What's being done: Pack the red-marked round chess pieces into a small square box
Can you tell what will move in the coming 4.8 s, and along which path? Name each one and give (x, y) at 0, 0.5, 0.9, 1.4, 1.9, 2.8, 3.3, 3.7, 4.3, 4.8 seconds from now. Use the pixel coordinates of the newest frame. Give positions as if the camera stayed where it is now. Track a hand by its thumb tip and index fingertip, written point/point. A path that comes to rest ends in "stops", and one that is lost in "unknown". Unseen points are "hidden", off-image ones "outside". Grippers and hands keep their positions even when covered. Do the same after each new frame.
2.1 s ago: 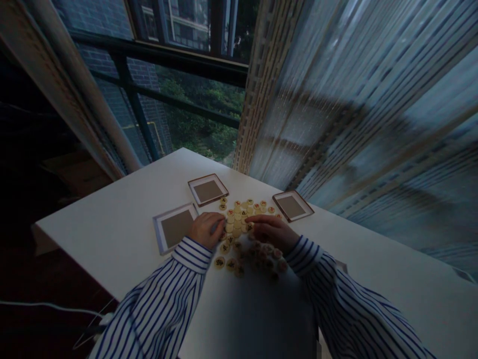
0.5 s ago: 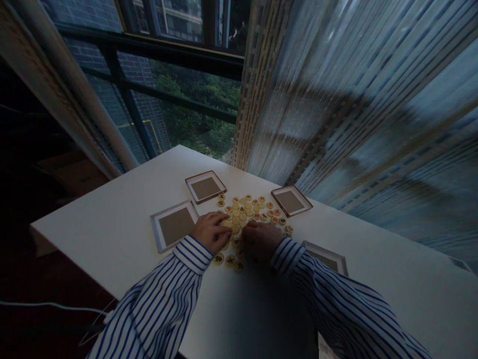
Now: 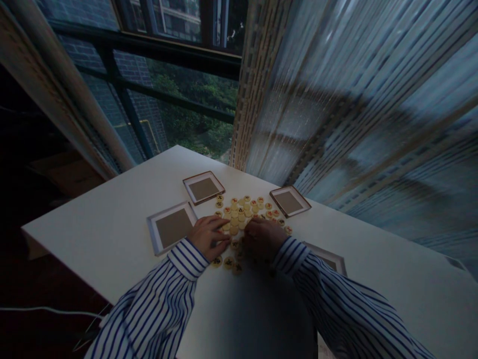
left hand: (228, 241)/(231, 240) (223, 231)/(227, 219) (222, 231)/(227, 219) (223, 231)/(226, 219) (222, 231)/(226, 220) (224, 227)/(227, 225) (229, 229)/(230, 228) stops
right hand: (247, 236)/(245, 235) (243, 229)/(242, 225) (243, 230)/(241, 225) (248, 218)/(240, 212) (244, 226)/(246, 221) (244, 231)/(243, 232) (244, 229)/(242, 230) stops

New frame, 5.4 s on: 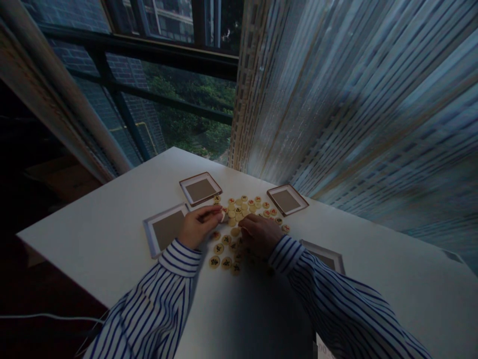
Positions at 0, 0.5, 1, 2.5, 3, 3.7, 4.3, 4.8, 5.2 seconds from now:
red-marked round chess piece: (223, 215) (219, 215) (224, 225) hidden hidden hidden hidden hidden hidden
red-marked round chess piece: (235, 231) (235, 231) (235, 231) (236, 230) (242, 218) (241, 224) hidden hidden hidden
left hand: (222, 216)/(222, 210) (219, 216)/(219, 210) (226, 228)/(227, 222) (224, 225)/(223, 225) (222, 221)/(222, 222) (222, 222)/(222, 222) (221, 221)/(221, 222) (220, 221)/(220, 221) (225, 228)/(225, 221)
right hand: (244, 230)/(238, 228) (244, 231)/(239, 228) (245, 230)/(240, 228) (235, 234)/(232, 231) (245, 218)/(238, 211) (241, 229)/(240, 227) (235, 235)/(234, 235) (235, 234)/(235, 237) (270, 224)/(265, 217)

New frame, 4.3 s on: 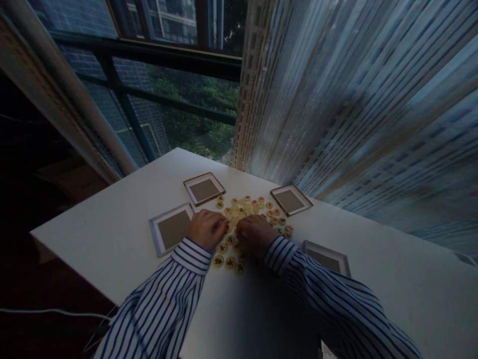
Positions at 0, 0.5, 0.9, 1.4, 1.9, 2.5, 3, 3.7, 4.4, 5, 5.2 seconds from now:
left hand: (225, 221)/(225, 221) (224, 221)/(224, 221) (229, 227)/(229, 221) (238, 282)/(236, 251) (244, 289)/(242, 254) (244, 279)/(243, 246) (235, 208)/(234, 203) (232, 208)/(233, 205) stops
right hand: (239, 235)/(238, 235) (238, 234)/(238, 236) (274, 224)/(268, 217) (286, 258)/(281, 236) (289, 270)/(279, 247) (285, 266)/(274, 249) (276, 238)/(273, 235) (262, 208)/(261, 206) (264, 201)/(259, 199) (266, 208)/(263, 205) (265, 207)/(266, 208)

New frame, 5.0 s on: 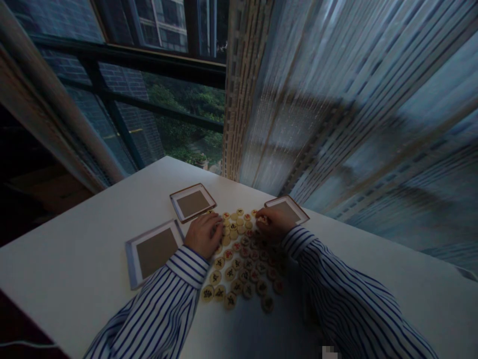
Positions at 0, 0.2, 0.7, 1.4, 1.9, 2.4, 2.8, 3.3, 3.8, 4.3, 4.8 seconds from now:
black-marked round chess piece: hidden hidden hidden hidden hidden (232, 218) (231, 217) (232, 210) (239, 207) (237, 217) hidden
left hand: (221, 224)/(222, 221) (220, 224)/(221, 221) (213, 223)/(215, 219) (205, 220)/(209, 216) (210, 224)/(214, 220) (210, 224)/(214, 219) (209, 224)/(214, 220) (209, 222)/(213, 218) (209, 222)/(213, 218) (211, 224)/(213, 221) (216, 237)/(219, 227)
right hand: (259, 223)/(257, 220) (259, 222)/(259, 222) (257, 224)/(258, 224) (257, 221)/(256, 223) (244, 221)/(241, 219) (234, 219)/(231, 217) (233, 218)/(230, 215) (234, 206)/(227, 201) (239, 203)/(234, 204) (236, 216)/(237, 215) (234, 219)/(234, 219)

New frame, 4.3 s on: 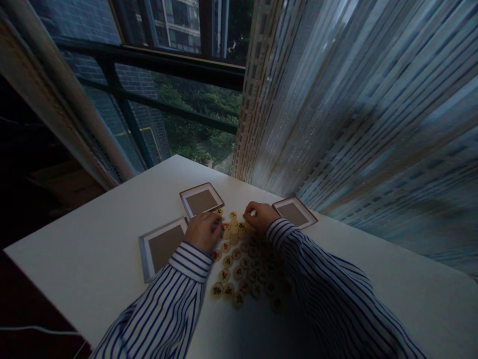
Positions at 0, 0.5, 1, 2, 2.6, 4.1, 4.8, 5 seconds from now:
red-marked round chess piece: hidden hidden hidden hidden (227, 233) (228, 221) (225, 223) hidden
left hand: (220, 223)/(222, 220) (225, 235)/(228, 226) (225, 235)/(228, 224) (227, 240)/(229, 233) (227, 238)/(230, 230) (228, 224)/(227, 219) (226, 219)/(222, 217) (217, 210)/(213, 211)
right hand: (245, 216)/(246, 215) (243, 219)/(243, 219) (241, 219)/(241, 219) (245, 218)/(242, 219) (245, 219)/(241, 218) (231, 228)/(229, 218) (231, 231)/(227, 220) (232, 232)/(228, 223)

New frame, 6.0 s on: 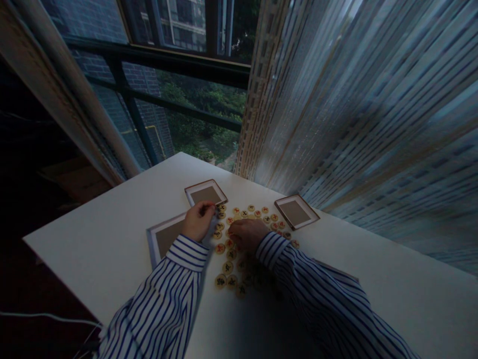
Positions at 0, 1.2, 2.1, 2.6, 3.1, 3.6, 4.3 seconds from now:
left hand: (216, 207)/(215, 207) (218, 210)/(220, 210) (218, 210)/(220, 210) (218, 210)/(220, 210) (220, 212)/(222, 212) (223, 214)/(223, 214) (224, 216)/(225, 214)
right hand: (231, 236)/(231, 237) (237, 240)/(235, 236) (242, 225)/(230, 224) (240, 231)/(241, 229) (241, 237)/(241, 238) (240, 240)/(240, 240) (247, 234)/(246, 231)

